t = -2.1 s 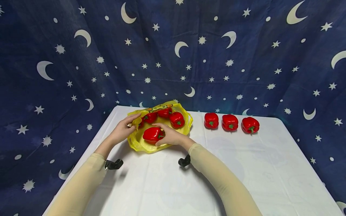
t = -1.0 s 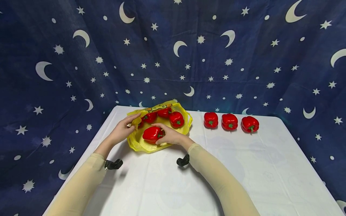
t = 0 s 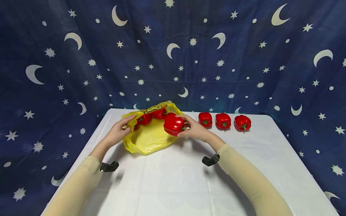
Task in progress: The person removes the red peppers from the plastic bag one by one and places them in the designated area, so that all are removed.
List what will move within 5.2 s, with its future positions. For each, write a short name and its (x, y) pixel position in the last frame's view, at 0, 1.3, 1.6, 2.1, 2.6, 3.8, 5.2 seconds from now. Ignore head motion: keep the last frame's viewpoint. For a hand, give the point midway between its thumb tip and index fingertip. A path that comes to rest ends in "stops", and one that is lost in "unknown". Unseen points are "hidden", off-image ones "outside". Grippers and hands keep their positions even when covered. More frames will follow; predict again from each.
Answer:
red bell pepper: (174, 125) (254, 115) (259, 115) (265, 119) (262, 123) (260, 124) (260, 125)
right hand: (178, 126) (259, 115) (264, 115) (269, 118) (268, 123) (269, 125) (186, 117)

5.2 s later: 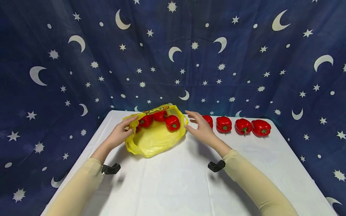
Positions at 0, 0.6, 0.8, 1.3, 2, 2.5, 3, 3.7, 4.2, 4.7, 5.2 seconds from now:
red bell pepper: (172, 123) (171, 122) (170, 122) (167, 126) (164, 133) (164, 132) (164, 132) (166, 130) (180, 131) (197, 135) (208, 140)
right hand: (187, 119) (169, 121) (170, 122) (168, 127) (164, 133) (165, 133) (165, 133) (167, 131) (182, 131) (198, 136) (209, 140)

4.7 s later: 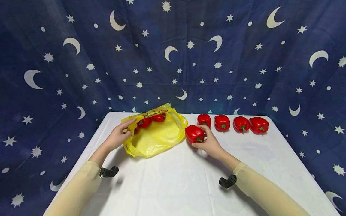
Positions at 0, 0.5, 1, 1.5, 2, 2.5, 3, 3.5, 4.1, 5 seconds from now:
red bell pepper: (195, 134) (206, 139) stops
right hand: (196, 135) (207, 139) (208, 141) (209, 142) (210, 142) (212, 133) (185, 134) (161, 135) (144, 132) (132, 126)

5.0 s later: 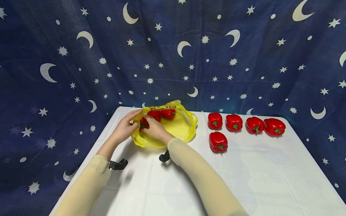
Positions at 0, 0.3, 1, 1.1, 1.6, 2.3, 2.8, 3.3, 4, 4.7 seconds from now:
red bell pepper: (144, 124) (144, 124) (149, 128) (151, 129) (162, 134) (166, 136) (165, 136) (167, 134) (196, 129) (235, 129)
right hand: (142, 122) (142, 122) (150, 126) (153, 127) (165, 132) (166, 134) (166, 136) (168, 135) (197, 129) (238, 129)

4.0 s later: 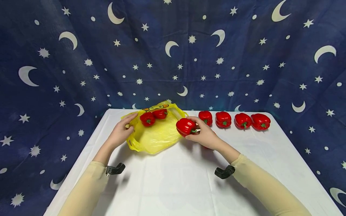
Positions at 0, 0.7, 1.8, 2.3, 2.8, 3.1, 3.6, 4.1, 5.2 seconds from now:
red bell pepper: (186, 127) (224, 126) (231, 138) stops
right hand: (187, 128) (227, 125) (233, 138) (233, 138) (233, 139) (238, 137) (231, 128) (207, 133) (161, 125)

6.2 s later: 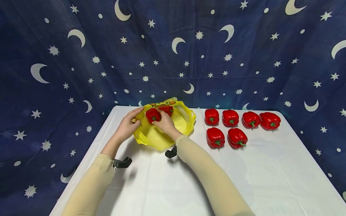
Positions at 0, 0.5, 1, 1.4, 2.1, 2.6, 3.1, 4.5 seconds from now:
red bell pepper: (153, 116) (152, 116) (150, 121) (150, 122) (153, 125) (157, 130) (157, 132) (187, 123)
right hand: (156, 116) (156, 115) (158, 118) (153, 119) (156, 125) (159, 130) (158, 132) (190, 123)

